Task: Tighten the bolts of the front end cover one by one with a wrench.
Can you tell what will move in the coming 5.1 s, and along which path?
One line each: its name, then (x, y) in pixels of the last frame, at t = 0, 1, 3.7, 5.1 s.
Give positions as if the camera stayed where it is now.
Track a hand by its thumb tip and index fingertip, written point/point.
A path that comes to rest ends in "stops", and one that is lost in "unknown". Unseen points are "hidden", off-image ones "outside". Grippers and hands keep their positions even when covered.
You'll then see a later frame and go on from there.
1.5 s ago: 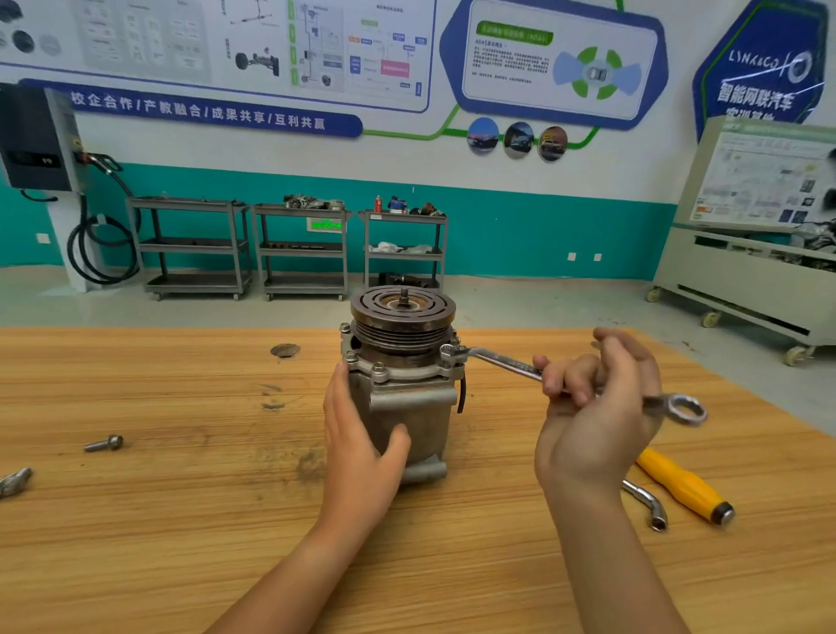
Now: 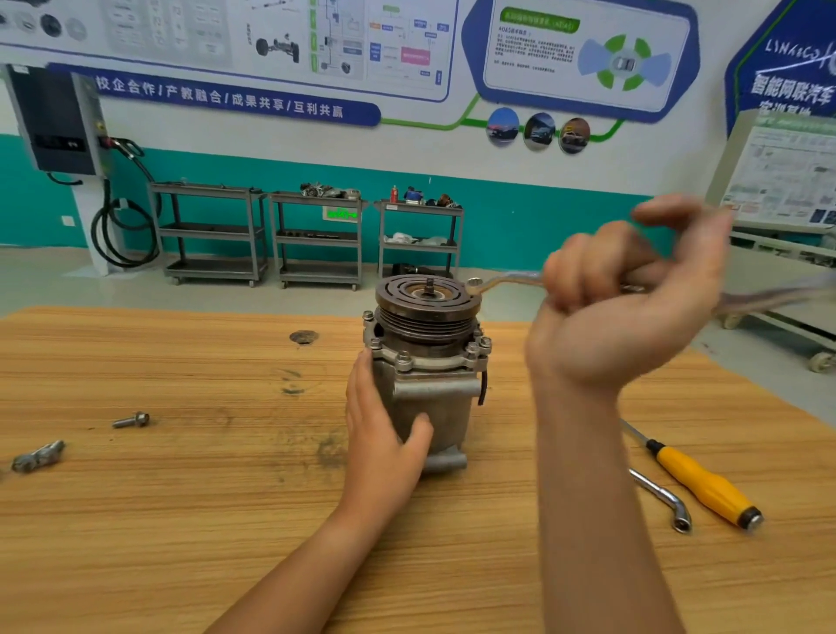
double-ended ring wrench: (640, 288) (584, 355) (496, 233) (578, 349)
left hand: (422, 410)/(370, 344) (421, 410)/(373, 346) (415, 413)/(374, 376) (423, 414)/(370, 344)
right hand: (659, 208)/(601, 224) (609, 317)/(604, 336) (451, 210)/(408, 195) (610, 325)/(592, 315)

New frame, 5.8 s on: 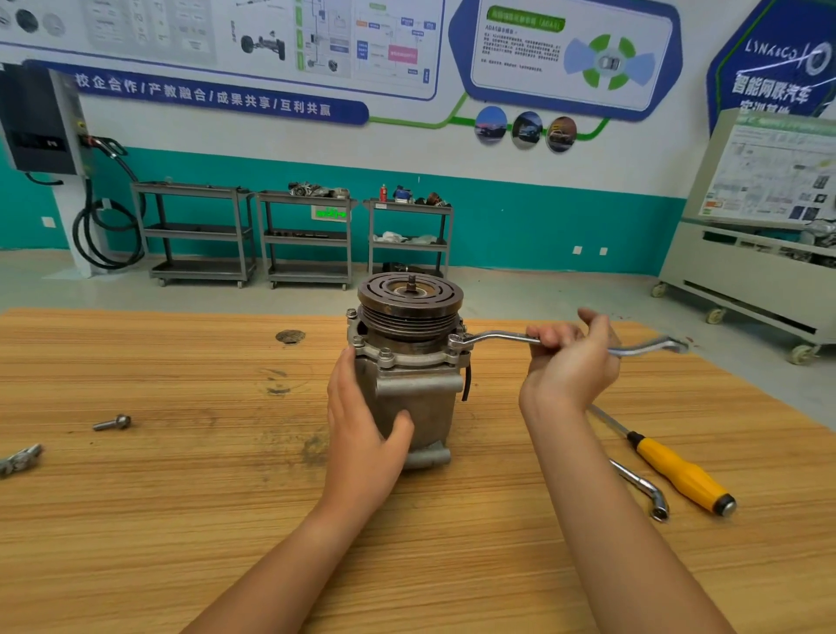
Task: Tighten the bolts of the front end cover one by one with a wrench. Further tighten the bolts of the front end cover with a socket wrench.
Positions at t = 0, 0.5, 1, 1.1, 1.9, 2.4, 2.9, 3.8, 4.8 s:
double-ended ring wrench: (568, 344) (574, 332) (591, 302) (647, 325) (552, 446) stops
L-shaped socket wrench: (630, 476) (630, 476) (630, 476) (630, 476) (630, 476) (616, 454) (542, 312) (480, 269) (486, 258)

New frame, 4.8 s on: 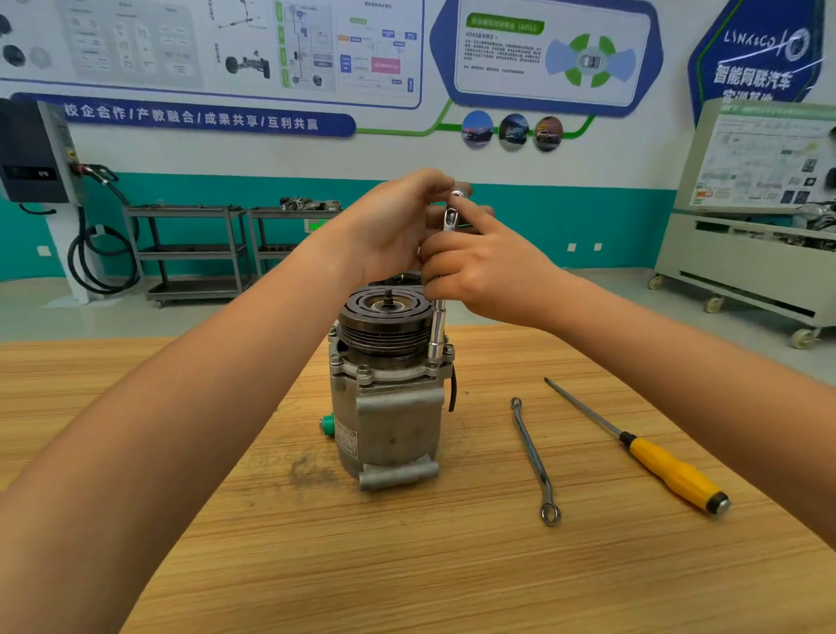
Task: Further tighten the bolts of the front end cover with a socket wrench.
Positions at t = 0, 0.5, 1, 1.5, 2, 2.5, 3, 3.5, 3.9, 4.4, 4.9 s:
L-shaped socket wrench: (441, 277) (433, 276) (445, 277) (438, 281) (442, 281) (433, 288) (440, 286) (436, 294) (432, 281) (431, 287) (443, 295)
left hand: (454, 186)/(479, 191) (439, 193)/(460, 199) (490, 183)/(449, 221) (438, 185)/(456, 188) (482, 180)/(510, 178) (478, 195)/(482, 202) (451, 176)/(458, 214) (461, 204)/(456, 200) (471, 184)/(424, 206) (462, 197)/(465, 204) (495, 200)/(463, 238)
right hand: (460, 269)/(446, 289) (465, 273)/(457, 266) (426, 287)/(428, 278) (430, 266)/(416, 271) (436, 262)/(420, 265) (417, 271)/(407, 286) (436, 268)/(424, 259) (417, 269)/(421, 271) (419, 272)/(418, 265) (416, 270)/(413, 276) (432, 278)/(431, 272)

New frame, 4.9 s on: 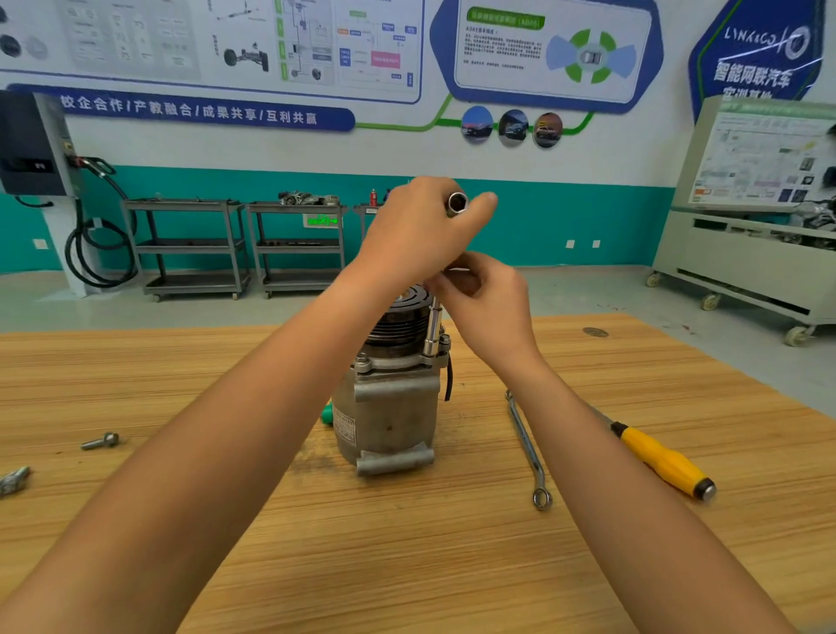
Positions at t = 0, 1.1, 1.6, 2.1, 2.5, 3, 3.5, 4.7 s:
L-shaped socket wrench: (438, 281) (442, 277) (429, 277) (431, 275) (425, 290) (432, 292) (436, 275) (432, 307)
left hand: (490, 192)/(459, 230) (455, 177)/(474, 210) (467, 188)/(481, 208) (454, 159)/(470, 185) (440, 183)/(443, 188) (489, 197)/(484, 203) (498, 179)/(485, 224) (422, 173)/(453, 203)
right hand: (428, 269)/(427, 263) (430, 273)/(420, 273) (426, 287)/(408, 289) (421, 280)/(399, 278) (416, 279)/(414, 274) (421, 292)/(418, 311) (423, 284)/(410, 271) (414, 348)/(410, 279)

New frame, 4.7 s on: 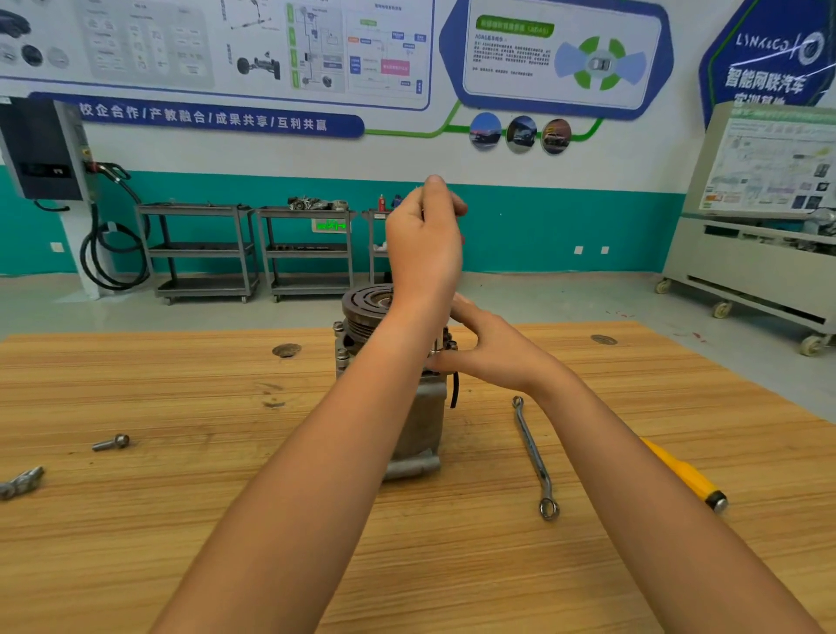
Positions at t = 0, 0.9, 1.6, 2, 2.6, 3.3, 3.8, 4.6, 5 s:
L-shaped socket wrench: (440, 314) (447, 287) (579, 401) (579, 433) (578, 442) (578, 442) (578, 442) (576, 435) (439, 261)
left hand: (431, 181)/(462, 211) (462, 182)/(505, 215) (307, 359)/(316, 350) (349, 397)/(336, 373) (376, 406)/(327, 335) (333, 378)/(338, 363) (328, 376)/(336, 370) (321, 435)/(316, 404) (300, 310)/(306, 288)
right hand: (421, 354)/(418, 285) (432, 297)/(420, 285) (570, 400)/(561, 413) (581, 428)/(588, 435) (415, 375)/(422, 334) (413, 412)/(432, 351) (415, 414)/(436, 353) (574, 434)/(588, 447) (423, 281)/(430, 286)

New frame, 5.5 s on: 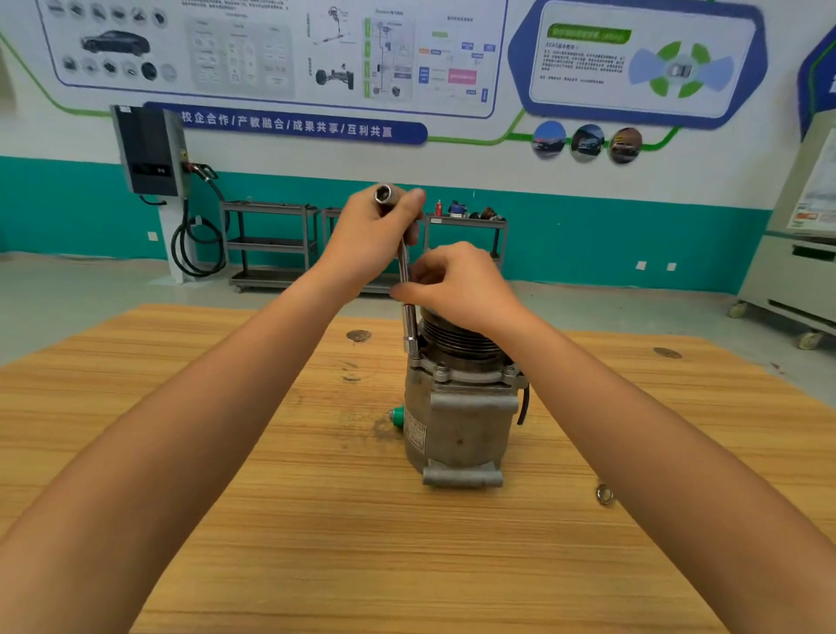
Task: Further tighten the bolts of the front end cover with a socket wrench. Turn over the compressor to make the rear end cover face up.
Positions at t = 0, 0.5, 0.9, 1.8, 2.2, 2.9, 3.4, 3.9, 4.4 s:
L-shaped socket wrench: (406, 272) (415, 272) (424, 280) (424, 285) (425, 280) (654, 335) (632, 447) stops
metal compressor with pulley: (461, 390) (461, 390) (461, 390) (461, 390) (461, 390) (461, 390) (461, 390) (482, 384) (473, 360)
left hand: (417, 188)/(422, 216) (429, 195)/(434, 220) (440, 213)/(444, 240) (455, 189)/(455, 207) (430, 167)/(406, 214) (365, 331)/(380, 338) (421, 424)/(410, 381) (458, 412)/(405, 329) (439, 351)/(413, 300)
right hand: (385, 284)/(399, 284) (392, 285)/(413, 290) (397, 296)/(431, 317) (400, 265)/(415, 282) (408, 284)/(437, 306) (650, 328)/(631, 346) (626, 434)/(644, 441) (479, 413)/(514, 326) (462, 350)/(489, 307)

